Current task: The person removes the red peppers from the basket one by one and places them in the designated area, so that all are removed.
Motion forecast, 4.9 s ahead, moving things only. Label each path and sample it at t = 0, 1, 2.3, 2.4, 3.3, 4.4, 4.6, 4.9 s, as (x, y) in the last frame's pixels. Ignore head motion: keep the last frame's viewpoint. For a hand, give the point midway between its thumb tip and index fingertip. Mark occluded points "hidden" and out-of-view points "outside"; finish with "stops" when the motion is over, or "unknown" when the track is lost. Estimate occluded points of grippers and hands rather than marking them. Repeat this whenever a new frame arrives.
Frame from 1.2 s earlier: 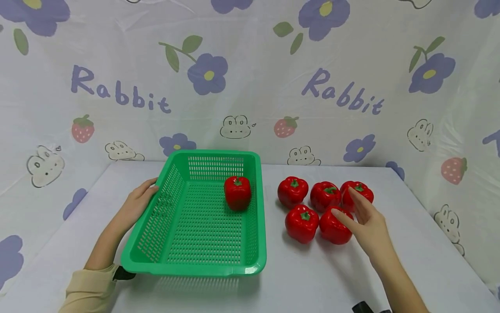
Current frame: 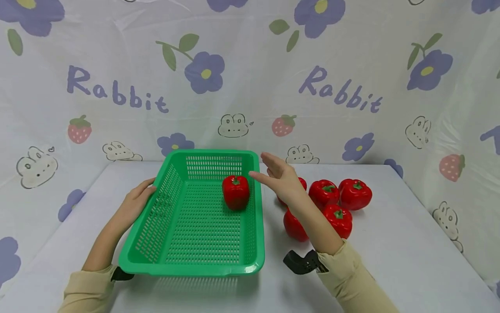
red bell pepper: (236, 192) (236, 192) (230, 193) (229, 194) (224, 194) (263, 174) (282, 178) (316, 185)
right hand: (261, 162) (233, 157) (233, 176) (232, 177) (228, 181) (268, 163) (287, 166) (318, 172)

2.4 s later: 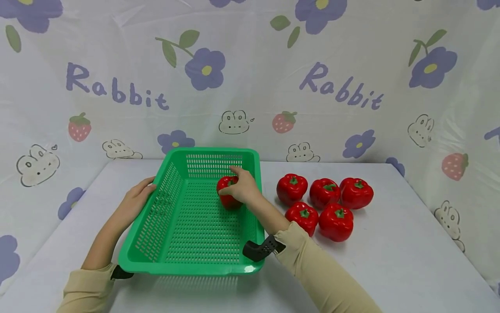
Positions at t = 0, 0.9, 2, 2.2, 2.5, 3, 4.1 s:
red bell pepper: (229, 192) (224, 192) (262, 173) (282, 176) (316, 183) (366, 196) (374, 225)
right hand: (232, 176) (228, 179) (268, 162) (288, 164) (319, 171) (369, 183) (371, 207)

